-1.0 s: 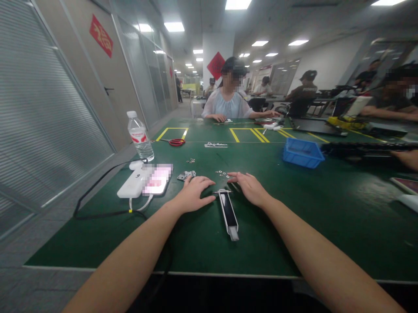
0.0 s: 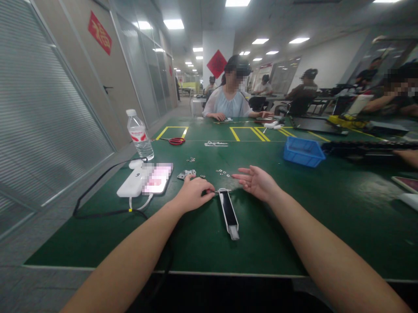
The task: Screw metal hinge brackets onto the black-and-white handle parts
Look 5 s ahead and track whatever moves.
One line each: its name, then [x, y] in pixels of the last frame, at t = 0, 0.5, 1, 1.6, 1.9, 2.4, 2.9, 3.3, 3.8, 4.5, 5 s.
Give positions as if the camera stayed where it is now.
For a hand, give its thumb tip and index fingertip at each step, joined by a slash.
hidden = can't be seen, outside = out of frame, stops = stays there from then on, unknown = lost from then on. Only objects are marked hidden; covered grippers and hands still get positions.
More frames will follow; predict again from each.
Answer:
small metal washer: [233, 177] [235, 177] [231, 184] [230, 184] [229, 185] [228, 186] [227, 190] hidden hidden hidden hidden
left hand: [214, 194]/[214, 194] [211, 190]/[211, 191] [211, 191]/[210, 192] [210, 191]/[210, 192] [210, 192]/[210, 193] [209, 191]/[209, 192] [210, 191]/[210, 192] [210, 192]/[211, 192] [210, 192]/[211, 192] [210, 192]/[211, 192] [204, 197]/[209, 191]
right hand: [249, 168]/[239, 169] [248, 168]/[241, 169] [245, 170]/[237, 174] [242, 171]/[235, 176] [238, 174]/[234, 177] [230, 191]/[230, 179] [228, 191]/[228, 183] [228, 193]/[227, 187] stops

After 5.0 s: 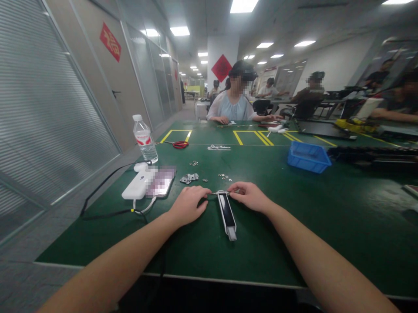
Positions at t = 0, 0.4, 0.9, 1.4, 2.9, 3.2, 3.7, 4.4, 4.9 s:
left hand: [205, 202]/[211, 196] [154, 226]/[168, 221] [201, 177]/[204, 169] [193, 180]/[189, 169] [213, 195]/[214, 196] stops

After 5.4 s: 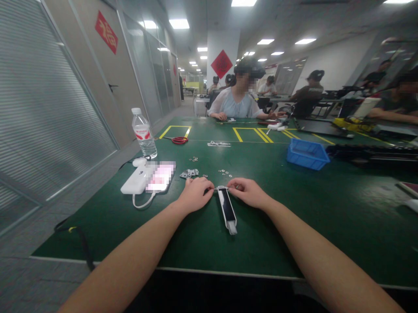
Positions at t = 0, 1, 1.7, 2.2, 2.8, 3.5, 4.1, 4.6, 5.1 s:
left hand: [213, 190]/[214, 191] [212, 190]/[214, 191] [213, 191]/[214, 191] [214, 190]/[215, 191] [215, 189]/[216, 183] [215, 184]/[218, 180] [212, 183]/[213, 184] [208, 188]/[209, 191] [209, 188]/[210, 191]
right hand: [229, 190]/[227, 190] [235, 183]/[230, 167] [228, 182]/[225, 172] [228, 180]/[225, 173] [256, 160]/[237, 158] [245, 163]/[225, 168] [237, 169]/[228, 170] [232, 187]/[228, 188] [230, 189]/[229, 192]

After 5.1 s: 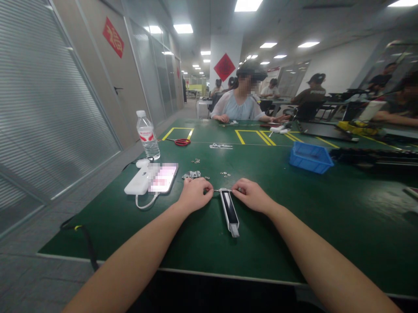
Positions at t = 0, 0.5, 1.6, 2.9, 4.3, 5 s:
right hand: [233, 191]/[232, 195] [233, 191]/[232, 195] [233, 191]/[232, 195] [233, 190]/[232, 194] [231, 182]/[231, 169] [235, 176]/[231, 168]

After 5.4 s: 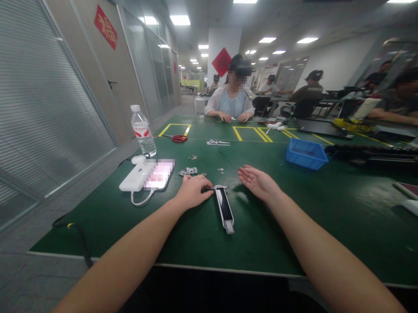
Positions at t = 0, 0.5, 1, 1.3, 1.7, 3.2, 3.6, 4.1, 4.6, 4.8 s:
small metal nut: [240, 173] [234, 181] [229, 186] [228, 186] [227, 186] [225, 187] hidden hidden hidden hidden
right hand: [243, 170]/[246, 166] [234, 183]/[237, 177] [230, 187]/[231, 182] [230, 188]/[230, 182] [229, 189]/[229, 182] [226, 189]/[225, 184] [224, 189]/[224, 185] [223, 189]/[223, 184] [225, 189]/[223, 183] [227, 191]/[224, 184]

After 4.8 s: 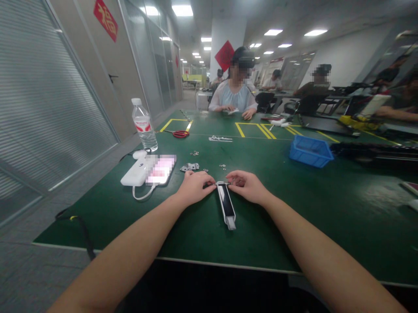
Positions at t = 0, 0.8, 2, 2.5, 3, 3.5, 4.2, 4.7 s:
right hand: [229, 187]/[226, 180] [233, 186]/[225, 174] [238, 179]/[232, 170] [239, 180]/[232, 175] [224, 180]/[225, 171] [223, 182]/[223, 174] [232, 183]/[230, 184] [230, 182]/[229, 187]

